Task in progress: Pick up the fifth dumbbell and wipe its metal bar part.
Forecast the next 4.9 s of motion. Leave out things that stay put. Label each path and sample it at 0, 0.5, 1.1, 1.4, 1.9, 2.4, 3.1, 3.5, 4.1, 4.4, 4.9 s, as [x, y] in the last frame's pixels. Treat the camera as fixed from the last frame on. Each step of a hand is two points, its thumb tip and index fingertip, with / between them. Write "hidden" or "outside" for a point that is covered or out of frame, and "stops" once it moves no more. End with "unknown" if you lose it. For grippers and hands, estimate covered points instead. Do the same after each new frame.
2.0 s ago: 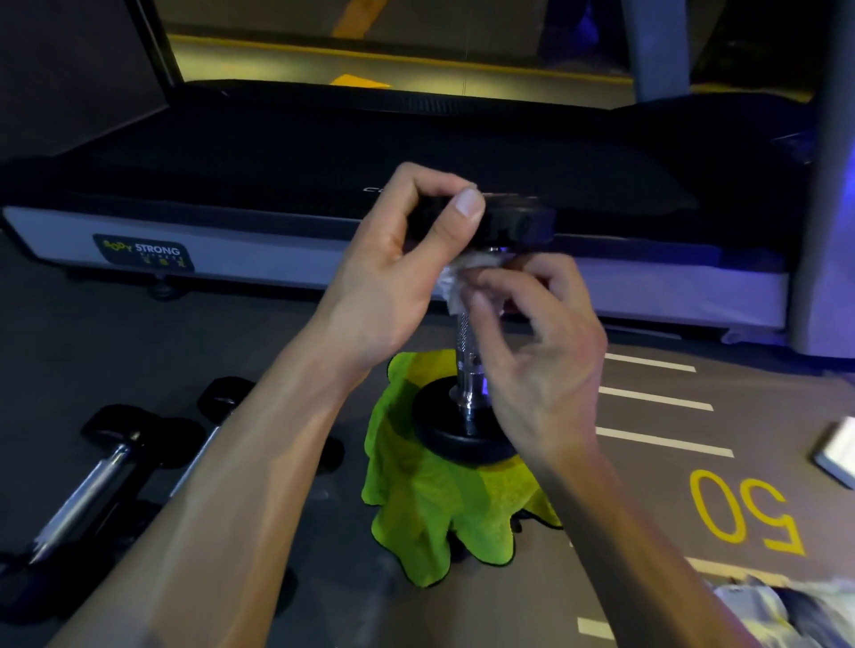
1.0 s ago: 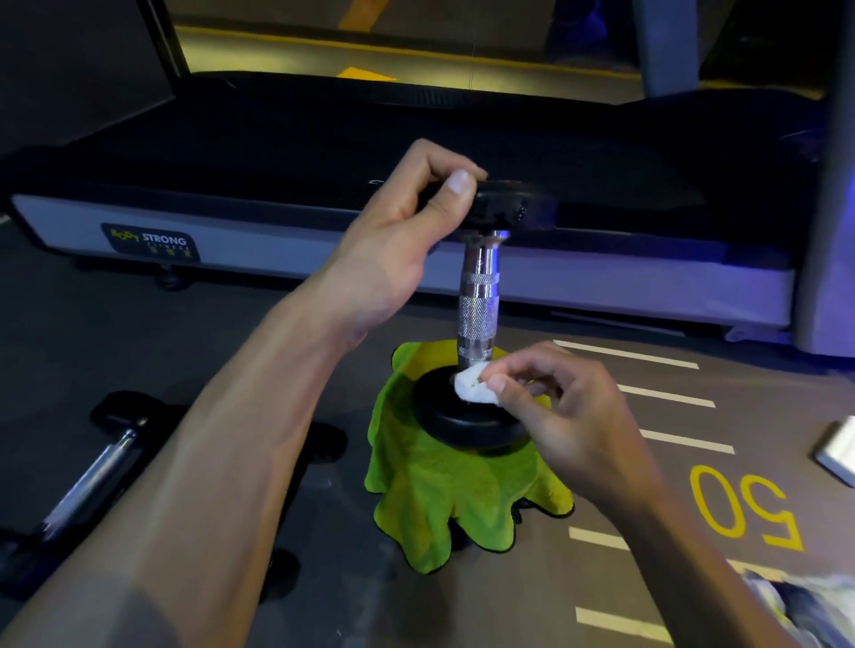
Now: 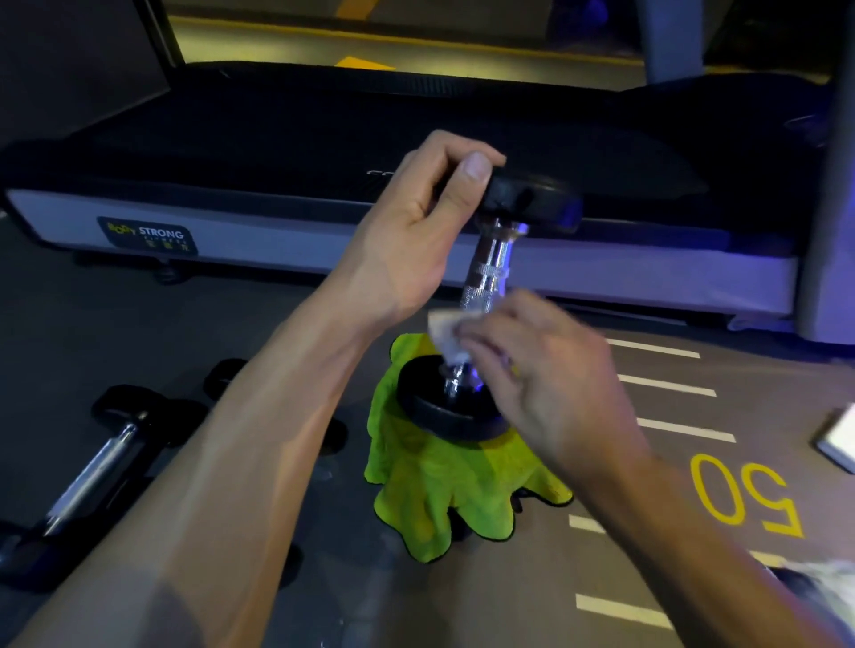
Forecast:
white wet wipe: [452, 331] [435, 375] [440, 371] [469, 310] [456, 334] [522, 281] [496, 248] [447, 373] [450, 389] [435, 379] [552, 383]
left hand: [481, 156]/[504, 165] [474, 156]/[498, 163] [478, 158]/[500, 165] [475, 157]/[499, 163] [481, 160]/[505, 164] [492, 156]/[511, 160] [481, 161]/[504, 171] [470, 167]/[494, 176] [463, 167]/[501, 180] stops
right hand: [474, 340]/[461, 335] [453, 383]/[450, 396] [458, 377]/[449, 372] [487, 328]/[478, 325] [481, 352]/[451, 338] [520, 258]/[520, 253] [512, 258]/[518, 255] [463, 386]/[468, 390] [468, 397]/[469, 404] [459, 388]/[467, 398] [539, 335]/[539, 336]

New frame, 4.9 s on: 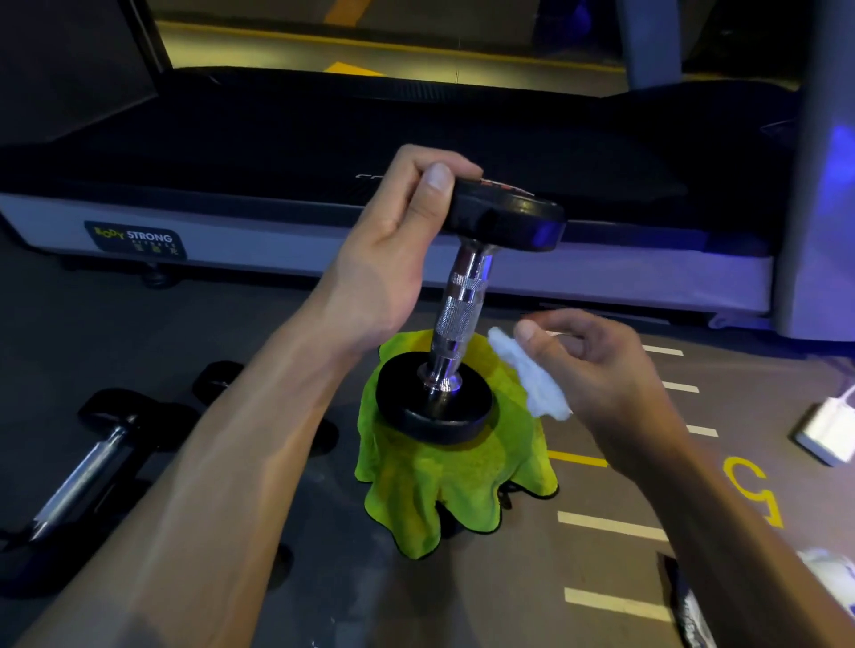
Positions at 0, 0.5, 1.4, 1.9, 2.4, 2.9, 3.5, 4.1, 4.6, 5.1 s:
white wet wipe: [532, 375] [536, 335] [413, 364] [465, 374] [436, 369] [427, 361] [458, 394] [430, 365] [459, 324] [464, 317]
left hand: [438, 171]/[475, 181] [439, 174]/[477, 184] [439, 181]/[468, 178] [430, 184]/[459, 182] [436, 181]/[464, 181] [432, 186]/[462, 182] [442, 191]/[469, 185] [445, 189]/[468, 182] [448, 193]/[472, 187] [441, 202]/[464, 192]
right hand: [518, 328]/[519, 331] [548, 309]/[564, 323] [477, 274]/[432, 325] [500, 376]/[473, 353] [429, 373]/[440, 345] [402, 368]/[423, 340] [454, 394]/[456, 382] [399, 372]/[416, 345] [419, 336]/[437, 300] [437, 314]/[435, 293]

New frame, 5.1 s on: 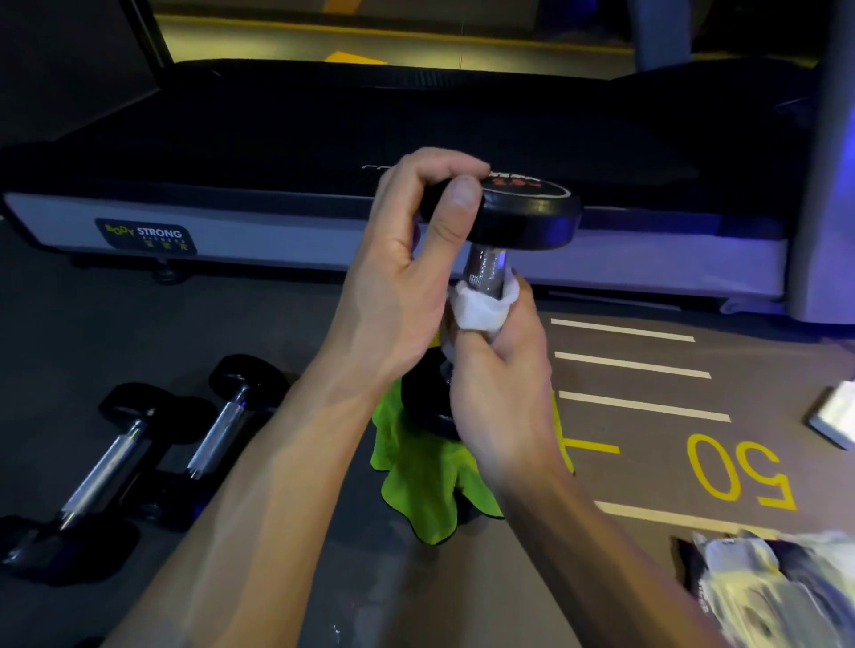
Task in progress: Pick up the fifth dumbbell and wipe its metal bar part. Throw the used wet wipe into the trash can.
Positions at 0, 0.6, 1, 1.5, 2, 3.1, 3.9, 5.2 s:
black dumbbell with chrome bar: [478, 306] [479, 295] [492, 293] [498, 290] [476, 293] [436, 308] outside outside
white wet wipe: [482, 305] [492, 297] [512, 256] [508, 247] [506, 257] [465, 359] outside outside
left hand: [460, 188]/[484, 178] [460, 176]/[483, 168] [475, 167]/[495, 161] [505, 168]/[512, 168] [465, 164]/[482, 164] [450, 269]/[366, 217] [71, 616]/outside outside
right hand: [455, 301]/[452, 281] [456, 289]/[448, 278] [489, 246]/[463, 264] [472, 254]/[473, 257] [494, 239]/[477, 215] [461, 347]/[449, 394] outside outside

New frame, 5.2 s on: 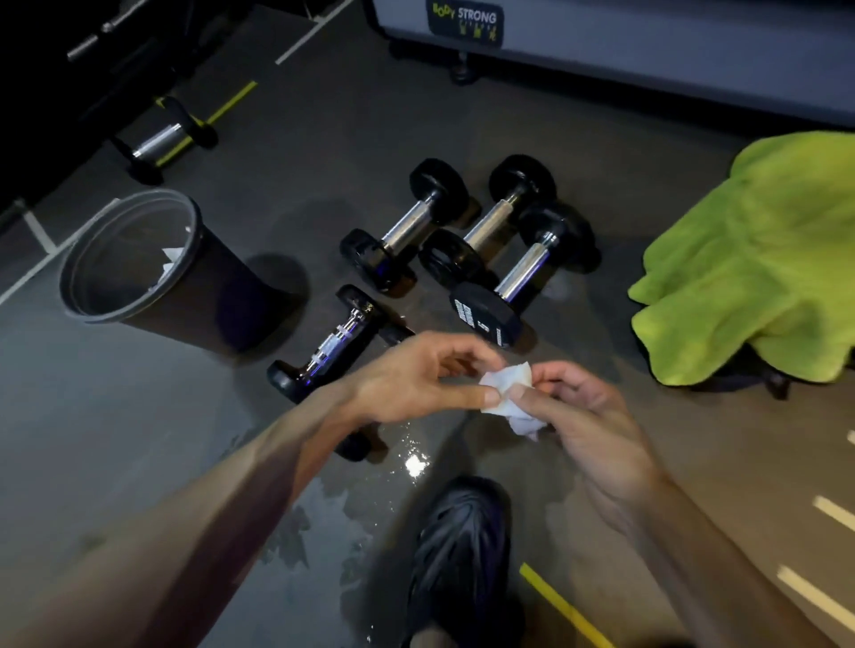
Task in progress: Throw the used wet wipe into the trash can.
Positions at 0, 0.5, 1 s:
white wet wipe: [514, 398] [486, 365] [214, 264]
left hand: [495, 399]/[503, 375] [476, 386]/[484, 353] [202, 268]/[198, 249]
right hand: [510, 390]/[513, 384] [496, 352]/[501, 344] [211, 153]/[181, 225]

